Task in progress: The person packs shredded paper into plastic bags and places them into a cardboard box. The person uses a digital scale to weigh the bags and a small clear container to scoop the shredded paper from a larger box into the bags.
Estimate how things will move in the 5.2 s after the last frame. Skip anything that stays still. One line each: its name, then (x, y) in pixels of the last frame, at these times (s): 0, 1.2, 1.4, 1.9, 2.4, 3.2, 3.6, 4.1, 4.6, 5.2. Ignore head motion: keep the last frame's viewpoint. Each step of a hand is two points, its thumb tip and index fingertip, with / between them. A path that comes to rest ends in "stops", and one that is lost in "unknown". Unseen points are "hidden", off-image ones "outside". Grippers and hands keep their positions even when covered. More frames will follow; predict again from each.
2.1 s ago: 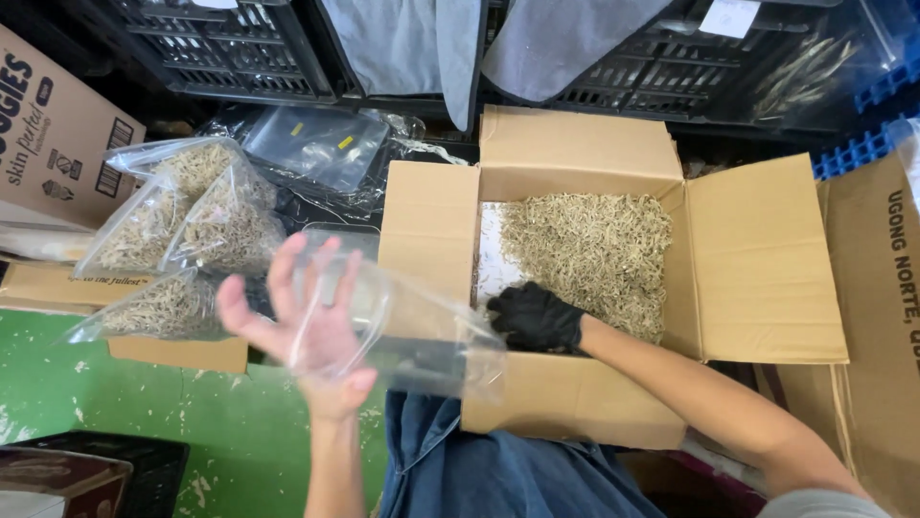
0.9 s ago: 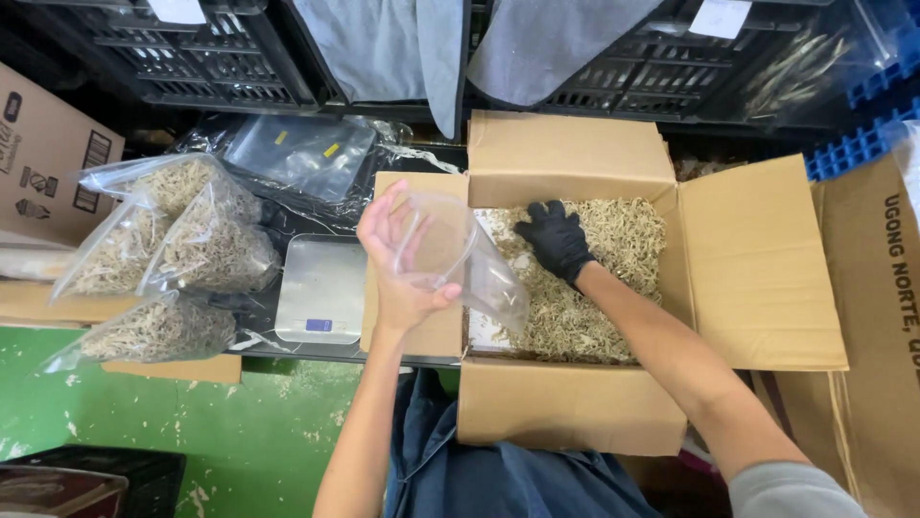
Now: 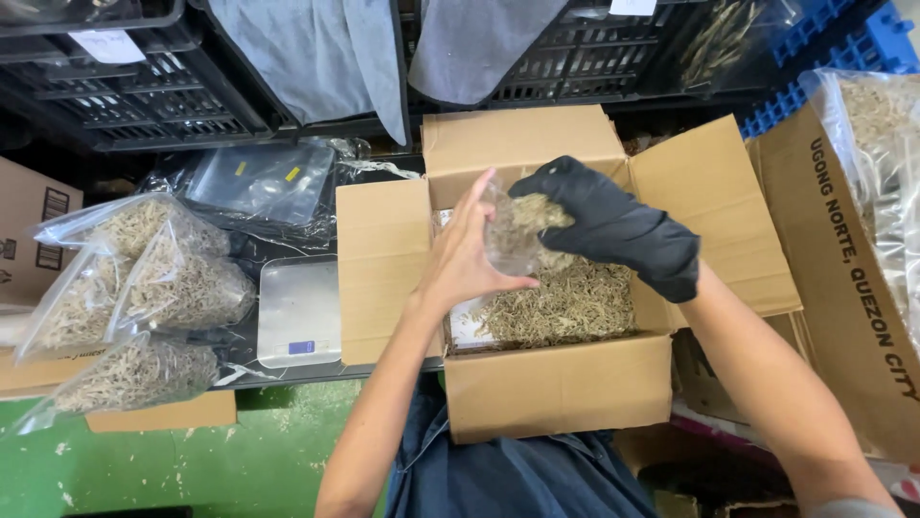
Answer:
clear plastic zip bag: (515, 237) (476, 243) (493, 238) (530, 236) (542, 237) (521, 231) (512, 242) (484, 233) (478, 229) (487, 233)
left hand: (545, 290)/(500, 219) (511, 296)/(453, 232) (526, 290)/(471, 219) (559, 297)/(518, 222) (564, 294)/(526, 225) (541, 272)/(519, 191) (534, 283)/(520, 200) (507, 283)/(470, 220) (508, 276)/(455, 216) (520, 275)/(463, 210)
right hand: (542, 230)/(513, 192) (551, 259)/(542, 214) (575, 240)/(565, 177) (536, 252)/(499, 151) (543, 227)/(542, 177) (548, 232)/(535, 207) (523, 220)/(532, 236) (505, 255)/(499, 220) (495, 316)/(487, 275) (570, 246)/(567, 192)

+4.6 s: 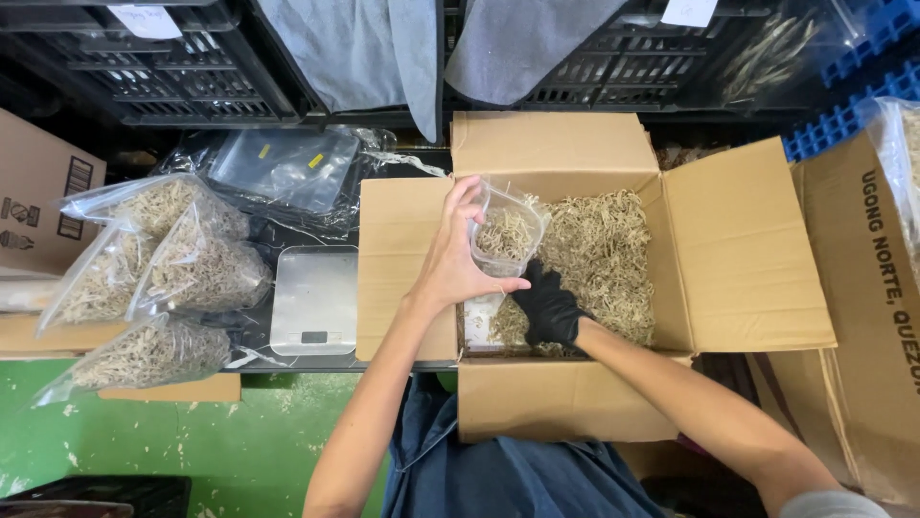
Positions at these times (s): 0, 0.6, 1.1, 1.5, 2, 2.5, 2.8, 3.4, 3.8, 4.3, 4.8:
clear plastic zip bag: (505, 237) (513, 242) (565, 249) (557, 249) (533, 251) (512, 260) (516, 270) (500, 258) (500, 252) (506, 256) (552, 261)
left hand: (531, 287)/(482, 222) (543, 288)/(490, 217) (588, 310)/(550, 231) (564, 300)/(522, 231) (564, 302)/(520, 233) (549, 267)/(502, 228) (534, 233)/(499, 233) (485, 241)/(464, 225) (477, 242)/(467, 262) (477, 241)/(473, 260) (546, 258)/(536, 276)
right hand: (507, 321)/(503, 278) (593, 259)/(595, 203) (575, 271)/(541, 154) (602, 230)/(601, 151) (556, 255)/(554, 243) (498, 249)/(510, 247) (531, 242)/(545, 235) (557, 187)/(543, 174) (509, 330)/(516, 268) (519, 317)/(506, 289) (605, 265)/(603, 214)

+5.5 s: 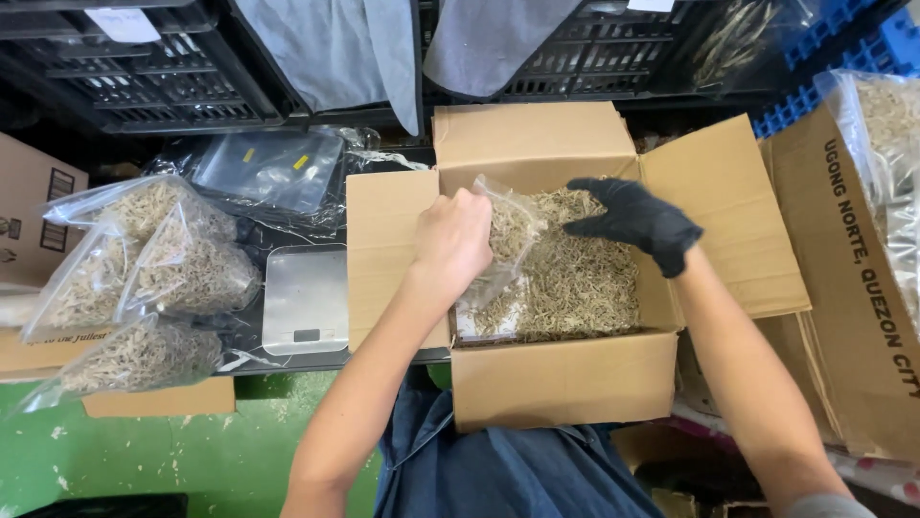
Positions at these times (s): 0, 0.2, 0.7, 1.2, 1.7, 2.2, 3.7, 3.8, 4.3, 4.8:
clear plastic zip bag: (503, 242) (505, 241) (504, 240) (543, 246) (527, 242) (510, 244) (494, 253) (492, 254) (495, 247) (492, 238)
left hand: (472, 236)/(472, 221) (478, 238)/(476, 201) (475, 231)/(465, 244) (539, 227)/(529, 233) (511, 220)/(510, 224) (499, 217)/(497, 223) (485, 224)/(478, 249) (476, 225)/(473, 249) (484, 218)/(479, 242) (491, 220)/(474, 222)
right hand: (568, 235)/(569, 187) (540, 264)/(550, 191) (575, 234)/(578, 199) (589, 241)/(559, 177) (548, 216)/(530, 154) (516, 209)/(500, 171) (501, 250)/(511, 242) (491, 246)/(498, 240) (519, 239)/(518, 228) (539, 194)/(543, 160)

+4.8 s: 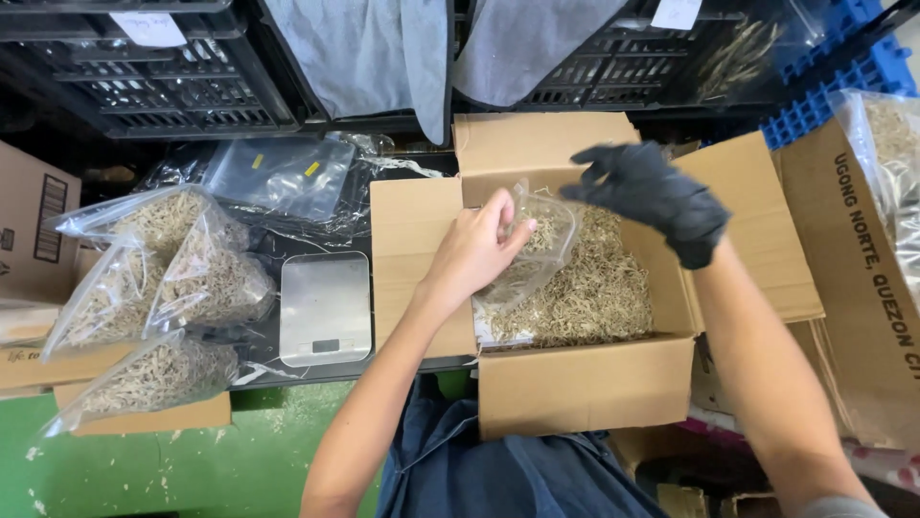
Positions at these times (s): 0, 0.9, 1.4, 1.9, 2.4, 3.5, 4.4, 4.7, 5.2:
clear plastic zip bag: (529, 248) (515, 252) (371, 160) (279, 280) stops
left hand: (529, 230)/(509, 232) (491, 218)/(501, 214) (287, 181)/(294, 180) (219, 291)/(226, 293) (210, 312)/(216, 291) (452, 336)/(457, 347) (440, 328)/(448, 338) (423, 319)/(438, 316) (395, 314)/(405, 296)
right hand: (567, 203)/(569, 170) (536, 267)/(537, 258) (457, 167)/(445, 162) (321, 255)/(309, 250) (321, 256)/(297, 225) (489, 316)/(501, 298) (477, 337)/(483, 314) (483, 326)/(491, 318) (505, 292)/(508, 271)

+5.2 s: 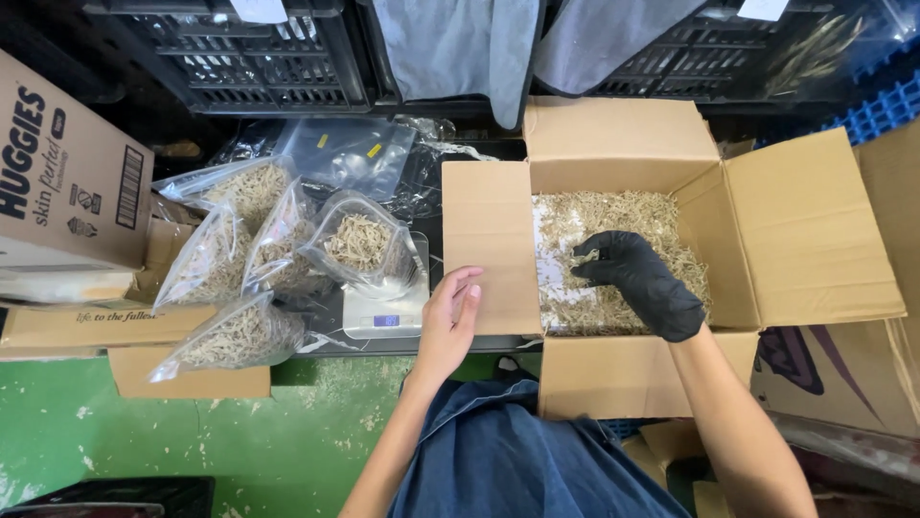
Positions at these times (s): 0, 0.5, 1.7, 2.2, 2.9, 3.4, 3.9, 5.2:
left hand: (473, 286)/(482, 269) (418, 275)/(454, 258) (408, 289)/(445, 273) (460, 284)/(492, 276) (483, 293)/(509, 284) (480, 289)/(504, 281) (472, 287)/(496, 278) (436, 275)/(468, 257)
right hand: (574, 273)/(576, 252) (519, 234)/(532, 194) (441, 184)/(412, 167) (560, 242)/(554, 223) (527, 301)/(525, 266) (553, 277)/(544, 236) (577, 258)/(576, 235) (357, 180)/(348, 175)

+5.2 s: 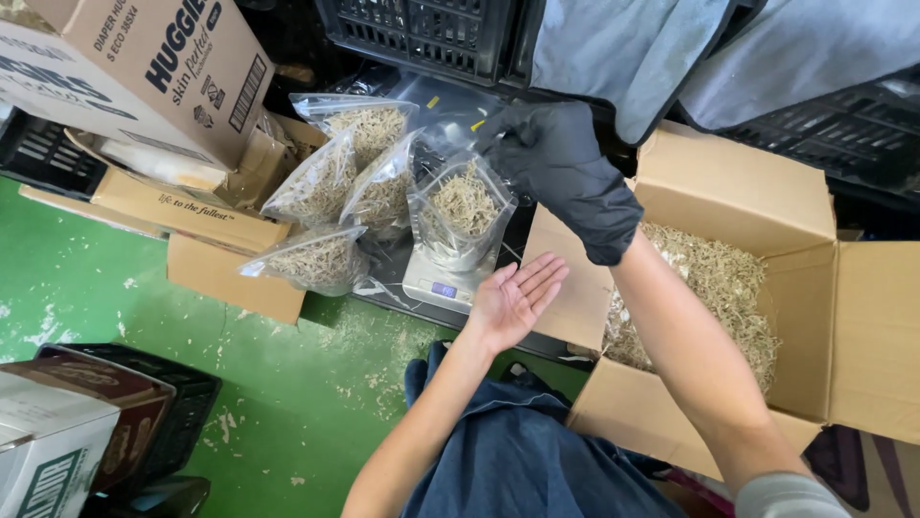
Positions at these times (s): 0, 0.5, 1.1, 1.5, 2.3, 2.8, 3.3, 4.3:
clear plastic zip bag: (460, 213) (460, 213) (460, 213) (457, 224) (473, 213) (485, 217) (476, 248) (409, 317)
left hand: (518, 264)/(553, 257) (535, 273)/(569, 267) (489, 279)/(499, 265) (423, 193)/(433, 200) (441, 198)/(454, 195) (427, 175)/(439, 188) (400, 185)/(423, 193) (382, 302)/(380, 302)
right hand: (487, 149)/(481, 142) (474, 149)/(489, 146) (457, 192)/(464, 206) (439, 203)/(443, 208) (537, 164)/(528, 132) (530, 184)/(532, 181) (543, 202)/(555, 200) (398, 278)/(395, 285)

